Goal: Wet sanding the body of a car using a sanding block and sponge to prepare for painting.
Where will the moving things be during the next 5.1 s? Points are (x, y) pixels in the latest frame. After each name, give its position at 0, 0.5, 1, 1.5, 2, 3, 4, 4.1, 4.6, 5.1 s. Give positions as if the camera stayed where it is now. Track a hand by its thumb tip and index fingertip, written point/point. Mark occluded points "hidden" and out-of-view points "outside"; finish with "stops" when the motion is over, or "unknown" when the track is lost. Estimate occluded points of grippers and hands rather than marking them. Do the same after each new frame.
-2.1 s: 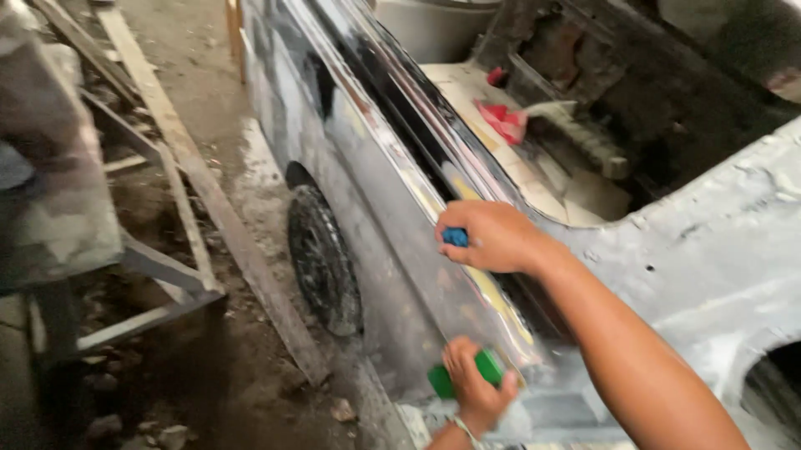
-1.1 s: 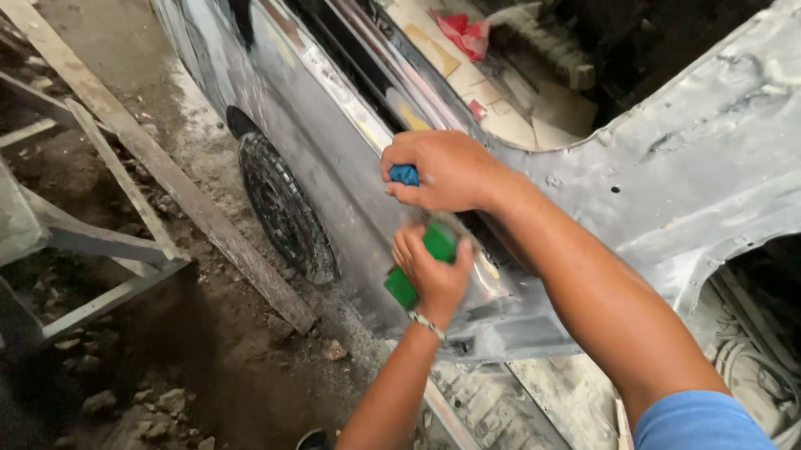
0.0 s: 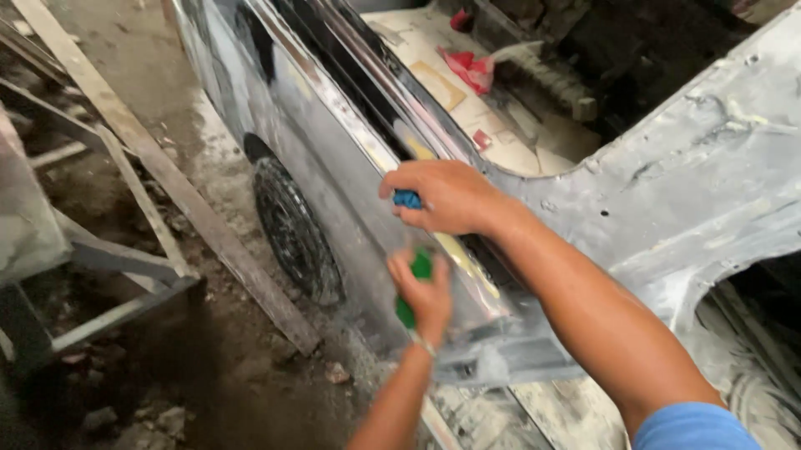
green sanding block: (416, 288) (457, 323) (408, 314) (406, 320) (386, 328) (389, 331) (384, 334) (389, 332) (340, 362) (346, 327)
blue sponge cloth: (407, 199) (425, 183) (437, 274) hidden hidden hidden hidden (488, 286) (371, 156) (444, 284)
left hand: (444, 257)/(417, 256) (509, 343)/(454, 292) (416, 319)/(390, 296) (412, 326)/(392, 303) (394, 330)/(373, 309) (402, 334)/(378, 312) (392, 337)/(374, 317) (399, 336)/(382, 316) (346, 364)/(327, 344) (353, 331)/(336, 310)
right hand: (400, 215)/(390, 198) (407, 204)/(408, 185) (448, 306)/(431, 278) (397, 242)/(385, 213) (420, 283)/(432, 277) (433, 305)/(409, 272) (446, 313)/(422, 286) (454, 329)/(428, 297) (329, 174)/(319, 156) (431, 332)/(431, 315)

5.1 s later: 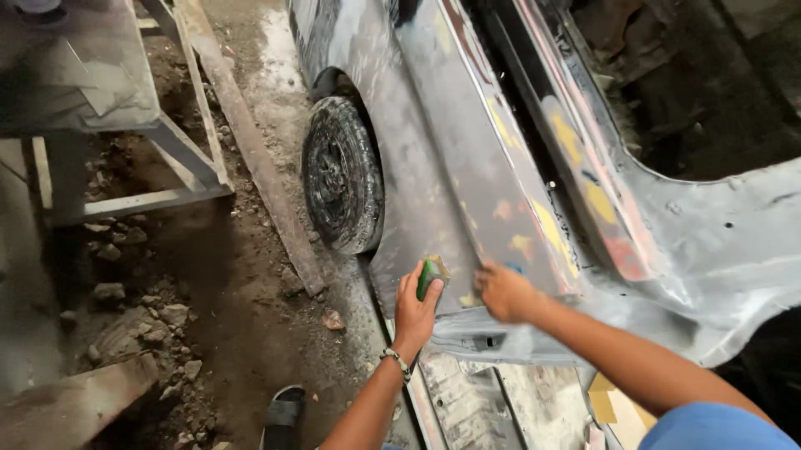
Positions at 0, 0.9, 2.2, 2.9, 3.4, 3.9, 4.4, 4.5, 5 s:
green sanding block: (429, 279) (503, 231) (311, 281) (530, 310) (539, 335) (489, 253) (380, 139) (346, 123) outside
blue sponge cloth: (513, 269) (560, 201) (511, 278) (548, 328) (551, 362) (502, 284) (403, 165) (373, 150) (284, 48)
left hand: (439, 282)/(419, 262) (523, 235)/(493, 216) (338, 290)/(293, 260) (528, 260)/(502, 231) (526, 300)/(516, 268) (481, 280)/(482, 218) (384, 161)/(370, 113) (358, 142)/(335, 94) (260, 19)/outside
right hand: (492, 307)/(491, 293) (548, 196)/(550, 193) (477, 289)/(483, 271) (533, 319)/(547, 306) (532, 344)/(545, 337) (482, 263)/(497, 261) (385, 161)/(395, 153) (359, 148)/(367, 131) (281, 55)/(280, 35)

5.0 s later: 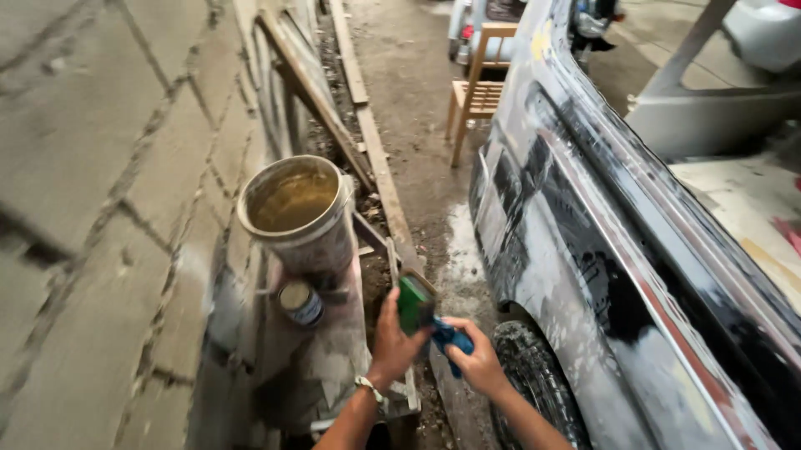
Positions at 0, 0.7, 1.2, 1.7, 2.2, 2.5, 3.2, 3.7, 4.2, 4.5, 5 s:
green sanding block: (416, 305) (282, 227) (296, 221) (296, 220) (297, 230) (298, 227) (301, 225) (293, 221) (316, 260) (314, 240) (288, 216)
blue sponge cloth: (452, 340) (314, 209) (317, 222) (323, 236) (328, 249) (332, 230) (328, 241) (325, 251) (268, 183) (276, 205) (299, 208)
left hand: (431, 327)/(400, 287) (301, 230)/(267, 219) (309, 231)/(282, 215) (312, 231)/(283, 218) (312, 241)/(283, 228) (312, 237)/(283, 224) (313, 235)/(285, 222) (309, 231)/(278, 219) (321, 246)/(326, 252) (312, 231)/(313, 230) (300, 233)/(271, 215)
right hand: (449, 349)/(448, 325) (330, 196)/(336, 184) (324, 235)/(320, 232) (318, 255)/(324, 248) (331, 232)/(334, 235) (318, 228)/(318, 229) (306, 225)/(305, 230) (318, 230)/(317, 237) (275, 152)/(265, 158) (273, 188)/(270, 181) (300, 196)/(311, 189)

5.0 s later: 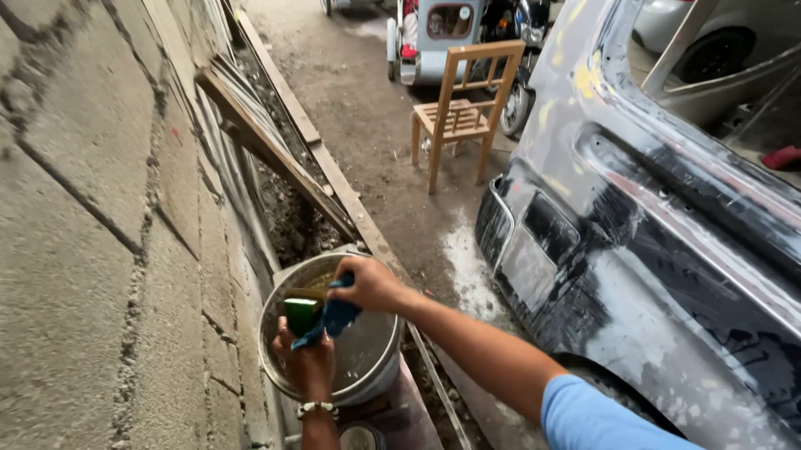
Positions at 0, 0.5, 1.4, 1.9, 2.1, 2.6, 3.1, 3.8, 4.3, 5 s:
green sanding block: (303, 314) (289, 318) (285, 318) (304, 327) (333, 324) (307, 322) (306, 304) (241, 290) (304, 254) (629, 358)
blue sponge cloth: (333, 312) (330, 322) (344, 317) (327, 306) (323, 302) (315, 330) (314, 312) (303, 295) (347, 258) outside
left hand: (325, 332)/(280, 319) (317, 333)/(265, 320) (314, 315)/(270, 320) (325, 337)/(294, 333) (338, 337)/(325, 328) (295, 319)/(314, 320) (291, 302)/(313, 299) (266, 285)/(241, 295) (316, 269)/(277, 262) (651, 384)/(612, 332)
right hand: (331, 296)/(340, 281) (344, 294)/(345, 294) (323, 302)/(329, 308) (321, 242)/(324, 257) (318, 245)/(322, 248) (310, 328)/(319, 322) (296, 324)/(307, 308) (288, 290)/(296, 289) (342, 253)/(343, 241) outside

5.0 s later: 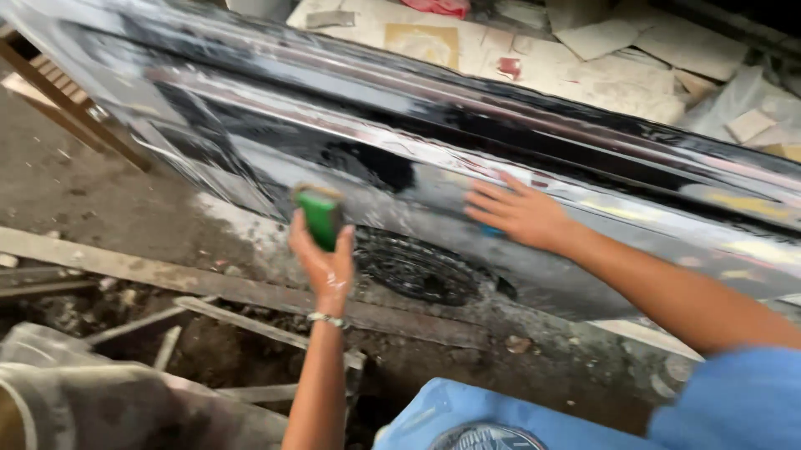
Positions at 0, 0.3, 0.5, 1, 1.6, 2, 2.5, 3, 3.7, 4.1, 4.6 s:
green sanding block: (320, 219) (412, 234) (416, 249) (376, 255) (407, 209) (466, 181) (421, 172) (363, 145) (371, 138) (372, 136) (442, 183)
blue sponge cloth: (492, 229) (612, 262) (628, 259) (418, 198) (578, 185) (609, 164) (610, 173) (601, 166) (616, 159) (620, 157) (509, 186)
left hand: (348, 225)/(295, 208) (432, 245)/(391, 221) (437, 262)/(398, 237) (400, 269)/(365, 244) (428, 221)/(381, 197) (483, 175)/(431, 171) (437, 158)/(393, 158) (380, 132)/(339, 146) (400, 126)/(357, 132) (400, 125)/(357, 133) (464, 163)/(412, 164)
right hand: (506, 218)/(468, 207) (621, 279)/(600, 234) (631, 273)/(628, 238) (437, 190)/(414, 160) (593, 205)/(564, 170) (613, 179)/(596, 153) (604, 179)/(593, 160) (596, 165)/(589, 153) (608, 160)/(599, 146) (612, 160)/(606, 144) (516, 199)/(497, 177)

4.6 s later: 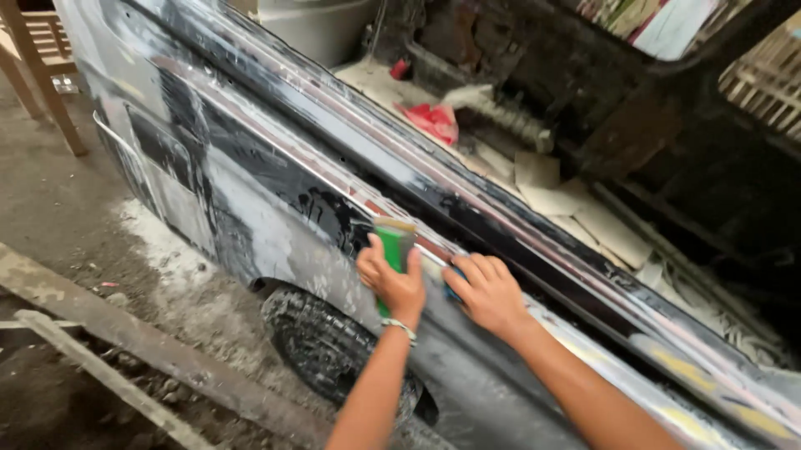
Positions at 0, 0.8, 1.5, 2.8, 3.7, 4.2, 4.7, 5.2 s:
green sanding block: (393, 260) (366, 237) (380, 262) (433, 280) (557, 385) (587, 398) (538, 395) (564, 427)
blue sponge cloth: (454, 283) (456, 276) (458, 283) (605, 377) (678, 409) (666, 408) (557, 366) (568, 372)
left hand: (419, 248)/(371, 233) (387, 222)/(338, 213) (406, 244)/(355, 229) (456, 263)/(409, 257) (587, 398)/(588, 376) (601, 422)/(585, 364) (540, 426)/(554, 377) (579, 420)/(578, 372)
right hand: (458, 296)/(445, 271) (439, 284)/(446, 270) (451, 288)/(444, 270) (590, 363)/(595, 355) (670, 395)/(680, 393) (687, 418)/(674, 388) (558, 404)/(570, 397) (578, 439)/(627, 449)

